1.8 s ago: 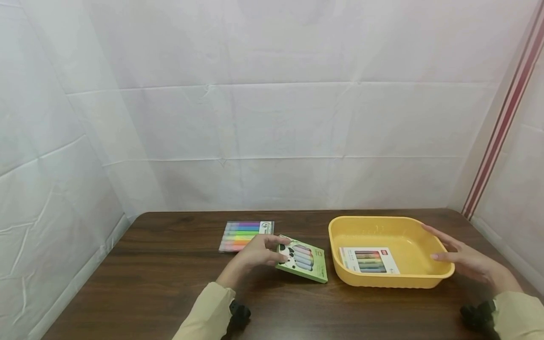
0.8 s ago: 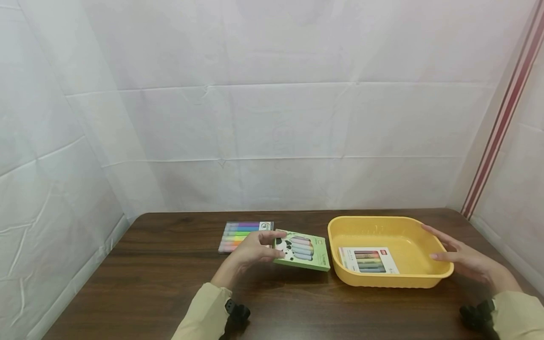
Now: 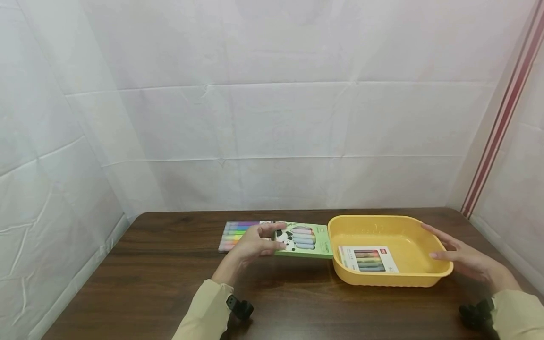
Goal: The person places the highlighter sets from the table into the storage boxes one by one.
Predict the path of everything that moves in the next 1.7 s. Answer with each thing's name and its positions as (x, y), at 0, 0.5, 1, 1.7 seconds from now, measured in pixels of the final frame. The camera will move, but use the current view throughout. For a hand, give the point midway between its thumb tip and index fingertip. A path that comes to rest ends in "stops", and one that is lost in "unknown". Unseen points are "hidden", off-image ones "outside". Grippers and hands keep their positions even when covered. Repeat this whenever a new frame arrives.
green panda highlighter box: (303, 240) (306, 236) (311, 235) (320, 234)
left hand: (281, 233) (283, 230) (288, 229) (296, 228)

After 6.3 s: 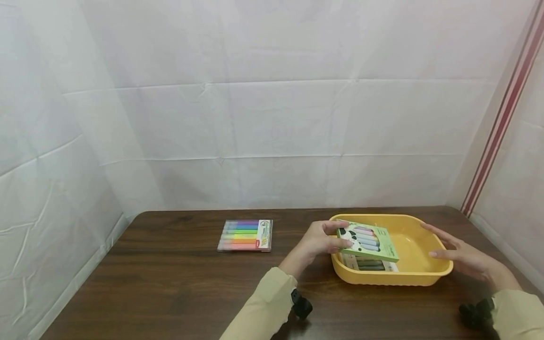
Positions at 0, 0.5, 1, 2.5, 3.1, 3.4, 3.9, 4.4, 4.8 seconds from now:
green panda highlighter box: (367, 241) (368, 245) (367, 247) (369, 256) stops
left hand: (342, 231) (346, 235) (347, 237) (344, 239) (339, 237) (335, 238) (330, 239) (321, 236) (312, 233)

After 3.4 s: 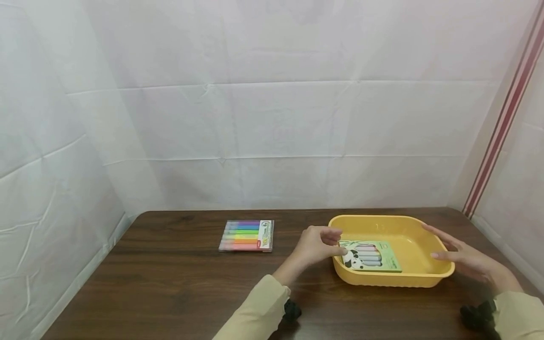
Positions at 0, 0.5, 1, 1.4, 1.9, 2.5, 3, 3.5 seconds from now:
left hand: (336, 238) (331, 239) (322, 236) (313, 234) (302, 231) (280, 226) (265, 223) (254, 223)

